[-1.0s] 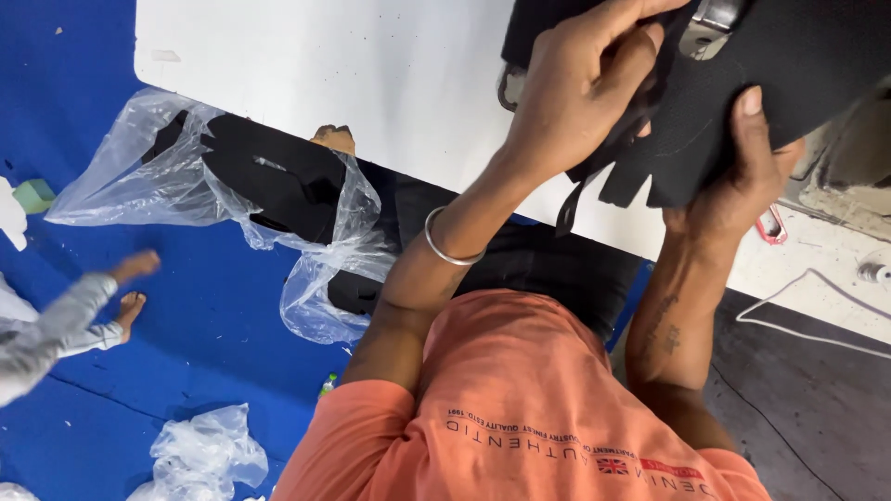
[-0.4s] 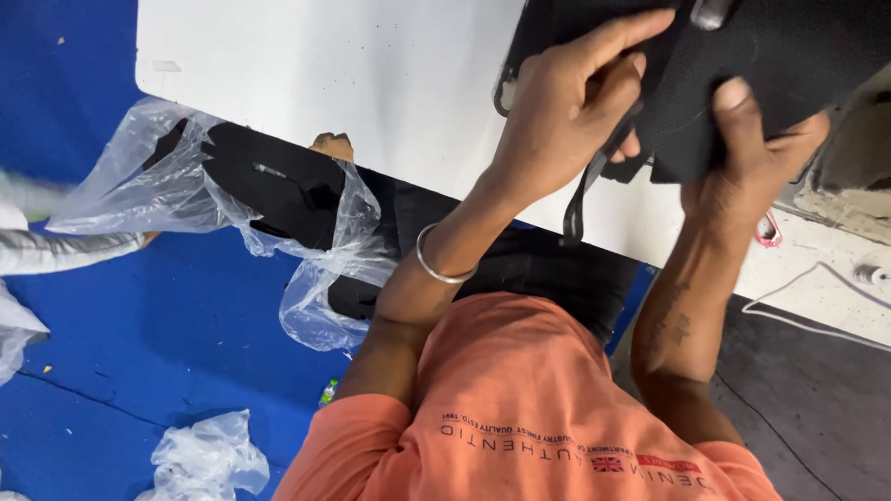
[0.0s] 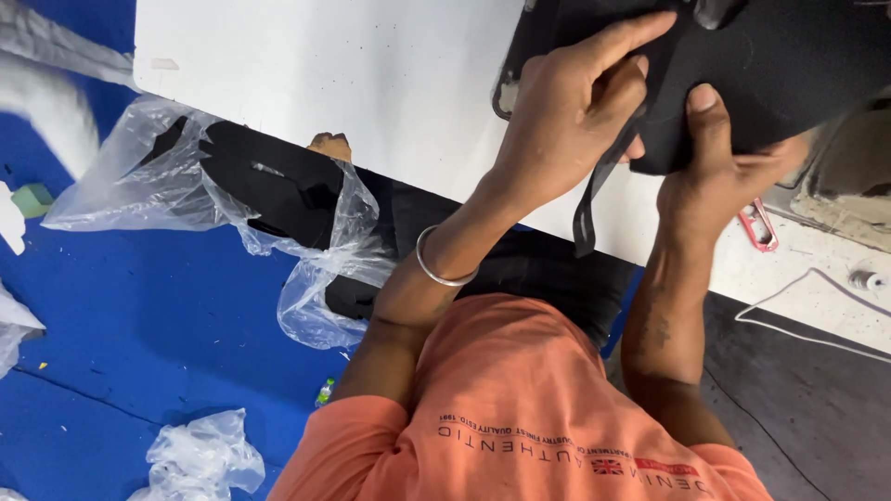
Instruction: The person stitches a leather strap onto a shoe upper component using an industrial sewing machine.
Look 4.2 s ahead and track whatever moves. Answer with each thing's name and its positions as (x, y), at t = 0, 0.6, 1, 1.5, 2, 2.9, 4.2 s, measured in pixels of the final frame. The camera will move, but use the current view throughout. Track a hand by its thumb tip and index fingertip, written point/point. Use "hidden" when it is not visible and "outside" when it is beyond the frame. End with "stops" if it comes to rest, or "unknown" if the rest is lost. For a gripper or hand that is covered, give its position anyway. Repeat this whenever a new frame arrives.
left hand: (642, 68)/(672, 7) (640, 86)/(669, 15) (638, 93)/(669, 19) (629, 90)/(659, 12) (631, 89)/(660, 25) (634, 90)/(661, 15) (620, 120)/(636, 49)
right hand: (702, 94)/(753, 78) (642, 119)/(650, 90) (594, 130)/(595, 112) (562, 81)/(531, 59) outside/(841, 4) (695, 89)/(707, 94) (626, 115)/(602, 110)

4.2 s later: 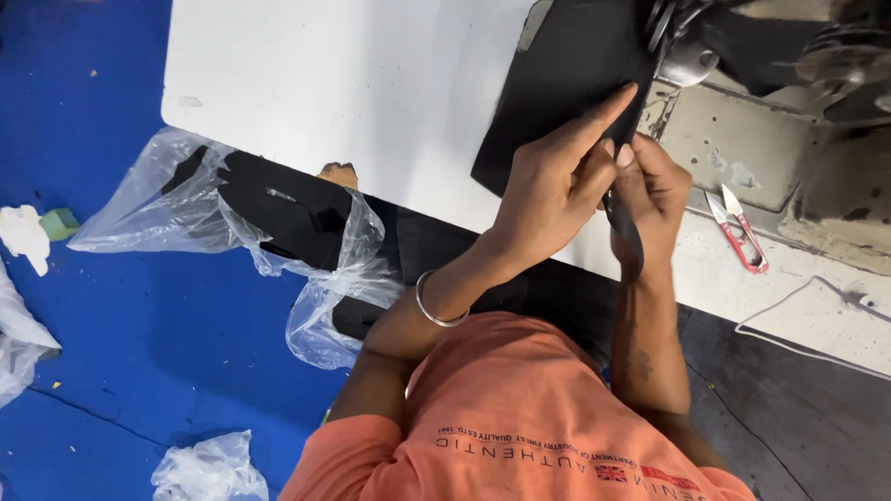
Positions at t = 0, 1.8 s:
left hand: (615, 153)/(627, 91) (640, 58)/(603, 45)
right hand: (620, 149)/(599, 144) (600, 164)/(577, 181)

